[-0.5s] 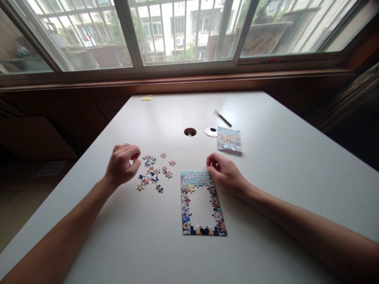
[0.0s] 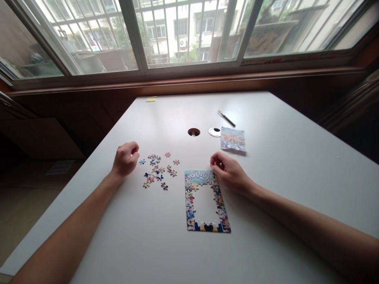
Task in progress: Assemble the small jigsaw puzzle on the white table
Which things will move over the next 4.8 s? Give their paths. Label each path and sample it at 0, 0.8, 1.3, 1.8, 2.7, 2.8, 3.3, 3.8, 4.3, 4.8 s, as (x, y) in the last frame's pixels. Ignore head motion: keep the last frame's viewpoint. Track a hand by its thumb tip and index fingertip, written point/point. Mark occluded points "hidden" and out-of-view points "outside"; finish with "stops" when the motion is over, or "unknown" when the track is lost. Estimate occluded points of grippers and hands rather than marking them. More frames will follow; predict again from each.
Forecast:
left hand: (136, 153)/(135, 155) (135, 155)/(134, 157) (142, 156)/(143, 157) (139, 152)/(144, 152) (159, 165)/(167, 163) (152, 161)/(157, 161) (144, 169)/(146, 170) (144, 159)/(149, 155) (144, 164)/(145, 166) (161, 175)/(168, 160)

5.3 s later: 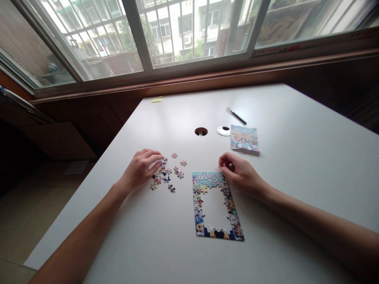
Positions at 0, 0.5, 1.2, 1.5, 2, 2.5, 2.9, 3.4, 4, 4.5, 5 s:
orange-pink jigsaw piece: (184, 163) (184, 163) (184, 163) (184, 163) (184, 163) (183, 164) (175, 166) (169, 167) stops
brownish patterned jigsaw piece: hidden (167, 172) (195, 194) (198, 202) (175, 180) hidden hidden hidden hidden hidden hidden
left hand: (161, 163)/(166, 160) (168, 172)/(169, 173) (188, 195)/(192, 193) (196, 206)/(200, 200) (175, 178)/(179, 179) (176, 177)/(187, 175) (171, 171)/(180, 170) (168, 170)/(173, 168) (162, 164)/(170, 161) (161, 163)/(166, 161) (167, 165)/(170, 164)

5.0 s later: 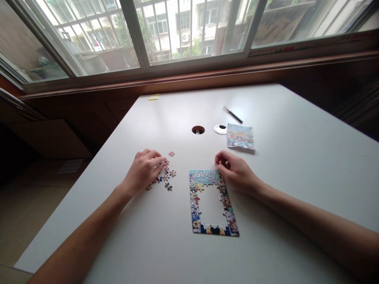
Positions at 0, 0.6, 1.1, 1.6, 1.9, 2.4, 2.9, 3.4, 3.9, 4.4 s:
orange-pink jigsaw piece: (166, 163) (167, 163) (169, 164) (194, 184) (194, 186) (184, 169) (170, 162) stops
multicoloured jigsaw piece: (173, 174) (173, 174) (173, 174) (173, 174) (173, 174) (173, 174) (173, 174) (173, 174) (173, 174) (197, 186)
left hand: (163, 164)/(167, 162) (167, 164)/(170, 164) (169, 164)/(170, 164) (192, 187)/(194, 179) (193, 190)/(194, 180) (180, 173)/(184, 171) (164, 160)/(170, 161) (168, 172)/(172, 169) (174, 174)/(174, 174) (192, 184)/(197, 183)

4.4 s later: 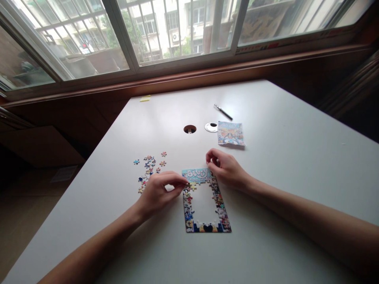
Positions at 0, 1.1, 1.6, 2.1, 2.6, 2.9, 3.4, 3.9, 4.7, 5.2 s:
multicoloured jigsaw piece: (188, 185) (170, 176) stops
pink patterned jigsaw piece: hidden (158, 179) (159, 180) (159, 180) (160, 179) (184, 188) (178, 184) (166, 172) stops
left hand: (184, 184)/(188, 183) (153, 176)/(153, 176) (158, 182)/(161, 182) (158, 181)/(159, 181) (159, 179)/(160, 181) (179, 190)/(182, 189) (173, 185)/(180, 186) (164, 173)/(167, 173) (142, 180)/(143, 181) (145, 183)/(145, 184)

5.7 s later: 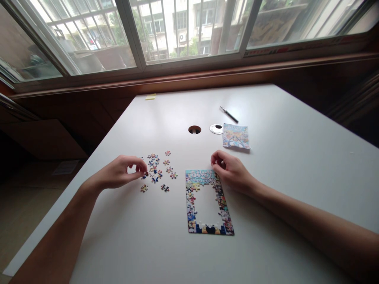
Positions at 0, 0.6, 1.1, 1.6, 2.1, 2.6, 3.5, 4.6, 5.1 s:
dark multicoloured jigsaw piece: (156, 158) (156, 159) (157, 160) (161, 165) (193, 190) (196, 195) (152, 161) hidden hidden
left hand: (144, 174)/(147, 176) (156, 162)/(160, 158) (158, 161)/(161, 157) (162, 163)/(162, 165) (188, 187)/(191, 185) (191, 190)/(193, 191) (150, 157)/(151, 157) (149, 183)/(150, 185) (148, 183)/(148, 185)

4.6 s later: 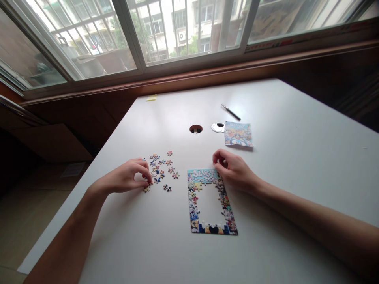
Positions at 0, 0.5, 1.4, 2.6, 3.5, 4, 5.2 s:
red and white jigsaw piece: (149, 184) (148, 183) (210, 179) (205, 186) (210, 191) (209, 189) (205, 187)
left hand: (150, 183)/(152, 185) (150, 183)/(150, 185) (210, 183)/(207, 178) (196, 186)/(204, 188) (204, 193)/(210, 190) (205, 188)/(209, 186) (197, 186)/(202, 194)
right hand: (217, 164)/(215, 164) (218, 164)/(216, 163) (216, 179)/(215, 177) (213, 184)/(213, 187) (214, 197)/(211, 193) (216, 191)/(213, 191) (213, 187)/(214, 189)

